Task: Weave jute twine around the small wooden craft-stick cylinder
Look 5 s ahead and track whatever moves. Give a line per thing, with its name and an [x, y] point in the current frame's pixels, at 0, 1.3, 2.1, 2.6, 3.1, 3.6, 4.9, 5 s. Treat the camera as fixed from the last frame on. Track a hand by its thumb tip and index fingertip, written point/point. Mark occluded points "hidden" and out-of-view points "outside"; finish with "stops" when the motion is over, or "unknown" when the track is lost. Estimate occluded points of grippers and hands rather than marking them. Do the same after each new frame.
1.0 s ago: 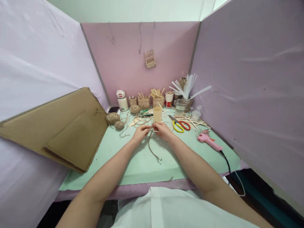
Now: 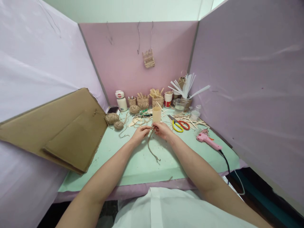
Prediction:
left hand: [151, 130]/[153, 128] [148, 126]/[148, 126] [148, 125]/[147, 126] [148, 126]/[148, 126] [149, 126]/[149, 126] [147, 125]/[147, 126] [148, 125]/[144, 124] [148, 124]/[145, 124]
right hand: [152, 124]/[153, 125] [149, 125]/[151, 126] [149, 125]/[150, 128] [151, 125]/[153, 126] [150, 124]/[149, 126] [148, 125]/[149, 126] [161, 115]/[164, 119] [161, 115]/[163, 118]

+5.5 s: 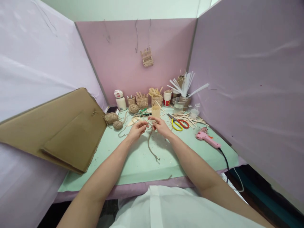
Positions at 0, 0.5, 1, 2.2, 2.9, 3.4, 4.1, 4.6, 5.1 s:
thin jute twine strand: [149, 123] [154, 124] [156, 120] [150, 125] [147, 126] [148, 126] stops
right hand: [152, 122]/[148, 118] [160, 118]/[158, 120] [167, 116]/[165, 118] [151, 123]/[149, 124] [148, 126]/[150, 127] [150, 124]/[149, 127] [149, 125]/[149, 126] [152, 121]/[151, 123] [151, 122]/[150, 123]

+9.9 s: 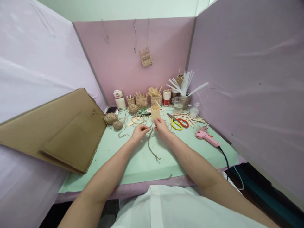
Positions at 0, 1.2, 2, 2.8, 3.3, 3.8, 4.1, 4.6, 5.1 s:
thin jute twine strand: [152, 125] [147, 123] [151, 121] [145, 112] [150, 119] [147, 124] stops
left hand: [152, 129]/[150, 130] [146, 123]/[146, 123] [141, 121]/[139, 122] [103, 112]/[105, 113] [141, 121]/[141, 121] [147, 124]/[147, 126] stops
right hand: [153, 119]/[154, 122] [149, 123]/[147, 123] [159, 118]/[158, 120] unknown

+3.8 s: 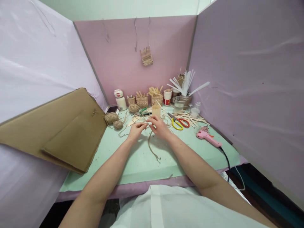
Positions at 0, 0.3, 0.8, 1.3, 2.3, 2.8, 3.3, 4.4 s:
right hand: [152, 125]/[147, 121] [151, 125]/[148, 125] [149, 123]/[150, 124] [150, 123]/[151, 123] [150, 125]/[150, 126] stops

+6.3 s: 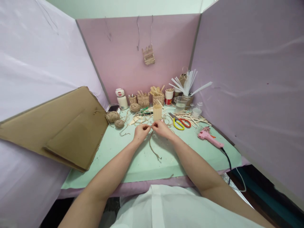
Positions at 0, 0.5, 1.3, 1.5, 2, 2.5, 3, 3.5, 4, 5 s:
right hand: [153, 127]/[153, 129] [153, 126]/[154, 129] [152, 124]/[149, 125] [151, 123]/[149, 125] [151, 123]/[150, 125] [152, 121]/[151, 123] [152, 123]/[152, 126] [156, 118]/[156, 121] [155, 119]/[155, 120] [150, 123]/[151, 124]

